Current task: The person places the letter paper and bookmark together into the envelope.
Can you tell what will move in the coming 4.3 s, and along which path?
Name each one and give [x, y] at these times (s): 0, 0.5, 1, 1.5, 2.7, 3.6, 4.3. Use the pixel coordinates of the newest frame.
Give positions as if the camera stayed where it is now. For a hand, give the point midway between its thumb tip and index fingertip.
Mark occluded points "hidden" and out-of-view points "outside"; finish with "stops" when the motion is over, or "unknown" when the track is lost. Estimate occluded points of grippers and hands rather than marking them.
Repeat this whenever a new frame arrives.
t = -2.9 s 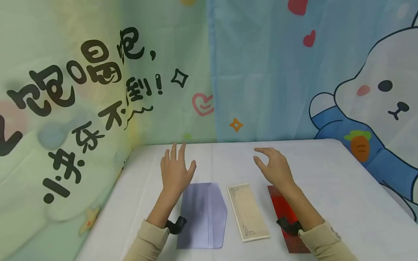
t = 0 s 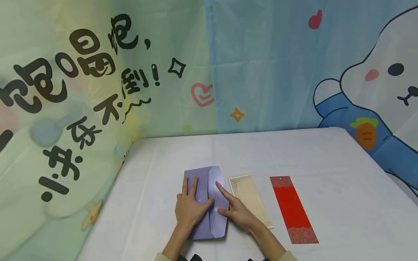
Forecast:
cream letter paper: [250, 202] [250, 202] [250, 202] [248, 203] [249, 202] [223, 205] [219, 207]
right hand: [225, 194] [228, 195] [253, 190] [252, 192] [253, 189] [232, 197] [228, 199]

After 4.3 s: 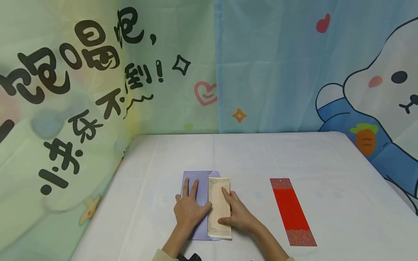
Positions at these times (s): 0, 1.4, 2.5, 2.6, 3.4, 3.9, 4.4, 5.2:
right hand: [228, 200] [220, 199] [218, 201] [218, 201] [229, 193] [289, 191] [287, 193] [291, 193]

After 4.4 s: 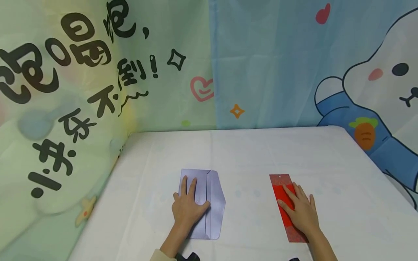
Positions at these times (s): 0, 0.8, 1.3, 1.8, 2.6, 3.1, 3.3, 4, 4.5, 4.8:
red bookmark: [289, 207] [288, 208] [252, 194] [221, 202] [215, 203] [213, 203] [211, 203] [208, 203] stops
right hand: [286, 189] [289, 190] [260, 184] [230, 193] [222, 195] [223, 198] [219, 197] [214, 197] [221, 197] [218, 199]

